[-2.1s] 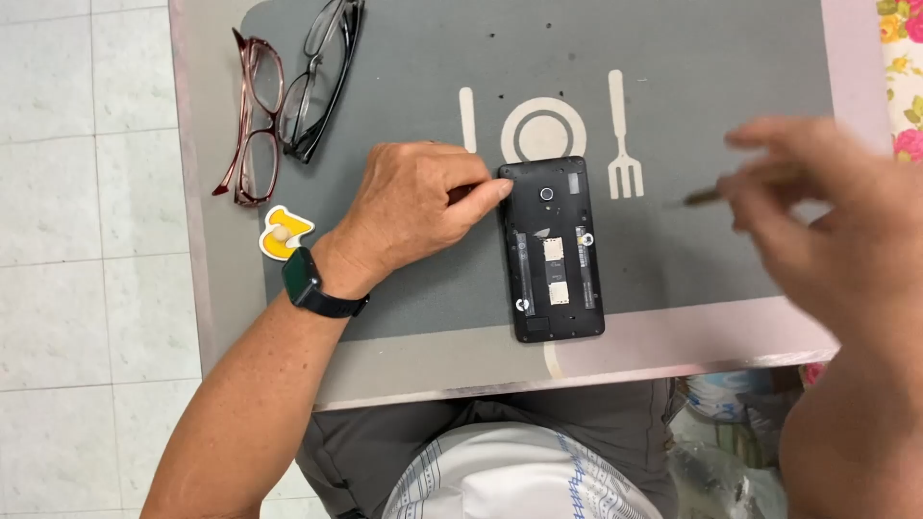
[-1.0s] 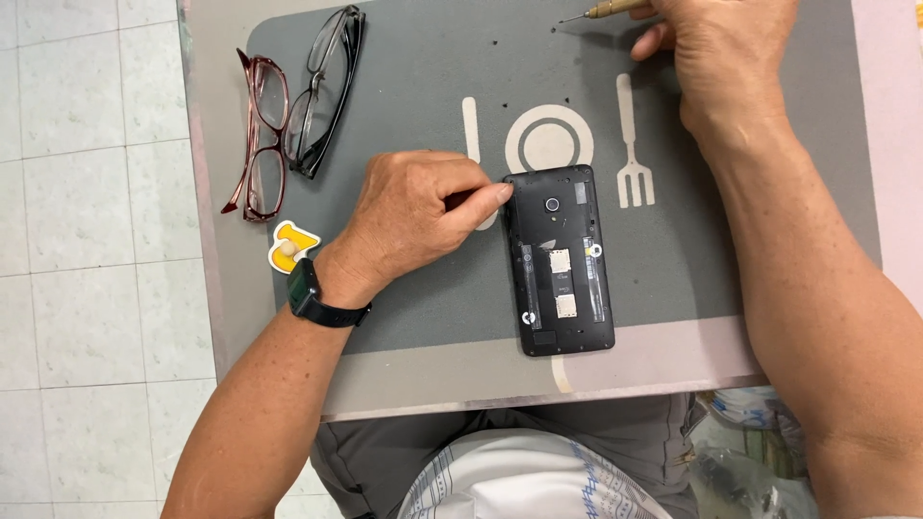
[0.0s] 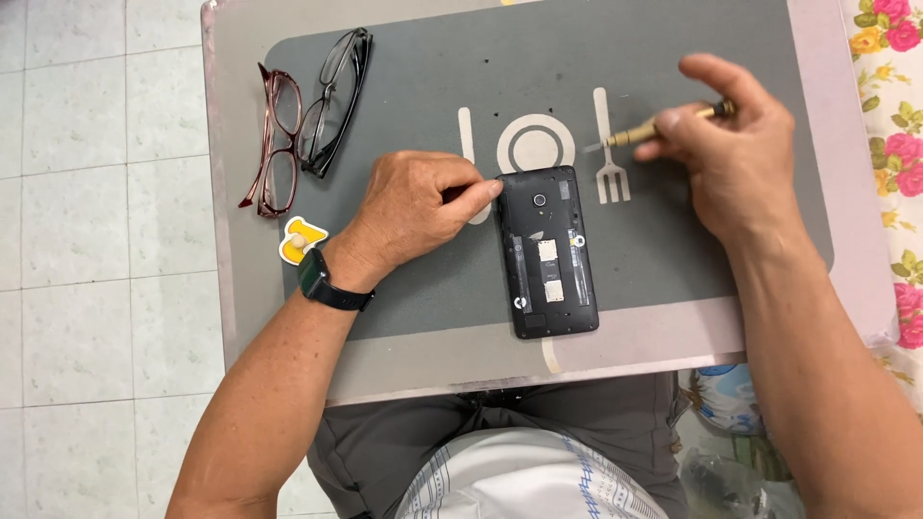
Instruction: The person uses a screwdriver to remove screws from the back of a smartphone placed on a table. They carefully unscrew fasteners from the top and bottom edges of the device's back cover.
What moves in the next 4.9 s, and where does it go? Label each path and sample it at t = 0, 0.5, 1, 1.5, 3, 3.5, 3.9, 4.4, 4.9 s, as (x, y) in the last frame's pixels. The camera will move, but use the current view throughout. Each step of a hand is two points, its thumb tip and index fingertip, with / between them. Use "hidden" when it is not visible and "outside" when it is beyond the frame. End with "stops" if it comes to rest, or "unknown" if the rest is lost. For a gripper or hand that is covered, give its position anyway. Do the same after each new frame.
gold precision screwdriver: (660, 128) (654, 141) (653, 143) (652, 145) (592, 146) (589, 144) (594, 140) (600, 141) (601, 134)
tiny black screw: (586, 150) (575, 166) (575, 168) (573, 171) hidden hidden hidden hidden hidden
left hand: (492, 180)/(458, 210) (493, 181)/(464, 209) (492, 182)/(461, 209) (493, 182)/(460, 209) (492, 185)/(463, 214) (489, 182)/(465, 209) (483, 172)/(486, 183) (485, 174)/(483, 190) (486, 175)/(484, 192)
right hand: (659, 120)/(680, 64) (654, 135)/(671, 81) (652, 137)/(668, 84) (648, 139)/(669, 83) (584, 123)/(573, 107) (585, 132)/(551, 104) (590, 134)/(549, 105) (589, 138)/(563, 109) (599, 131)/(563, 103)

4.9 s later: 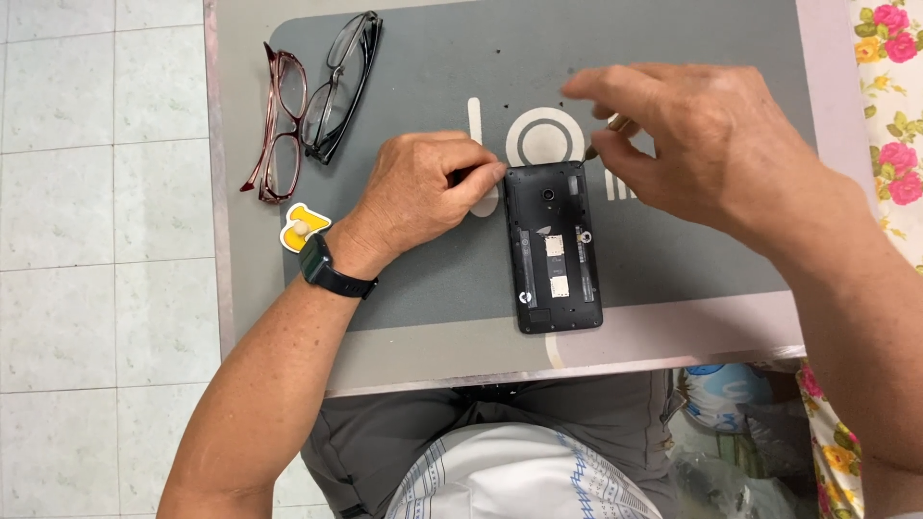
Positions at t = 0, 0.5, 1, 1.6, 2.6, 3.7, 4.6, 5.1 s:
gold precision screwdriver: (613, 127) (615, 127) (628, 139) (623, 141) (615, 135) (610, 143) (616, 133) (622, 131)
left hand: (495, 165)/(491, 182) (494, 163)/(489, 181) (492, 165)/(488, 180) (492, 165)/(487, 185) (496, 166)/(492, 182) (493, 162)/(496, 177) (493, 156)/(499, 165) (492, 157)/(499, 167)
right hand: (612, 124)/(578, 94) (603, 105)/(581, 106) (614, 121)/(578, 113) (618, 115)/(592, 117) (616, 126)/(578, 101) (603, 111)/(596, 121) (615, 120)/(577, 105) (604, 126)/(591, 97)

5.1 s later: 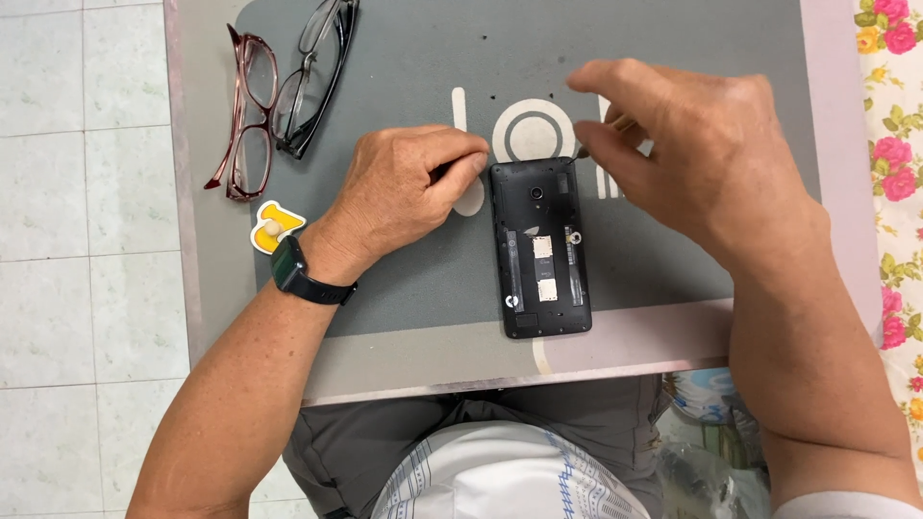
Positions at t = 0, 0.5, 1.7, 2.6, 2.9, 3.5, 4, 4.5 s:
right hand: (594, 122)/(581, 90) (621, 124)/(569, 95) (605, 128)/(576, 88) (602, 122)/(573, 87) (611, 128)/(563, 95) (612, 109)/(588, 87) (620, 118)/(573, 94) (614, 101)/(586, 102)

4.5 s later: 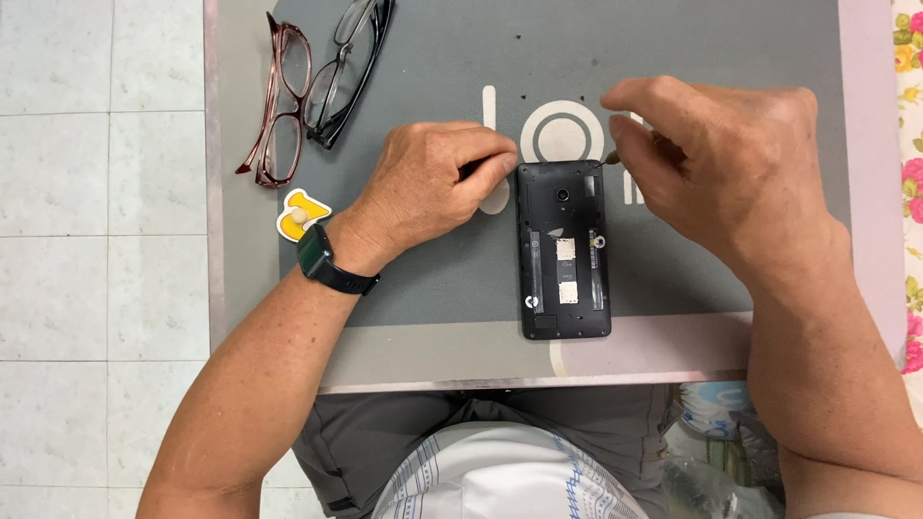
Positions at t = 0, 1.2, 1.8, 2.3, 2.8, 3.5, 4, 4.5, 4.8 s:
gold precision screwdriver: (643, 136) (646, 136) (645, 139) (650, 136) (643, 140) (648, 136) (649, 136) (663, 68) (625, 73)
right hand: (648, 106)/(620, 105) (642, 121)/(606, 98) (644, 126)/(604, 104) (633, 128)/(612, 93) (649, 128)/(600, 103) (623, 128)/(610, 100) (616, 135)/(614, 99) (640, 64)/outside (622, 57)/(643, 12)

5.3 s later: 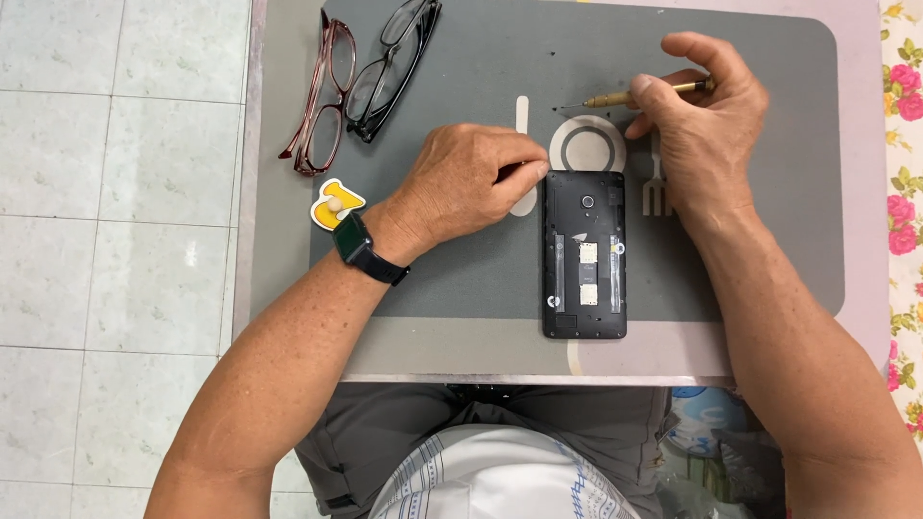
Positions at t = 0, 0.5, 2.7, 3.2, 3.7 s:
gold precision screwdriver: (640, 95) (637, 94) (644, 322) stops
tiny black screw: (555, 108) (555, 109) (559, 330) stops
right hand: (637, 81)/(659, 46) (634, 81)/(654, 46) (643, 310)/(675, 274) (646, 310)/(682, 278) (646, 316)/(690, 278)

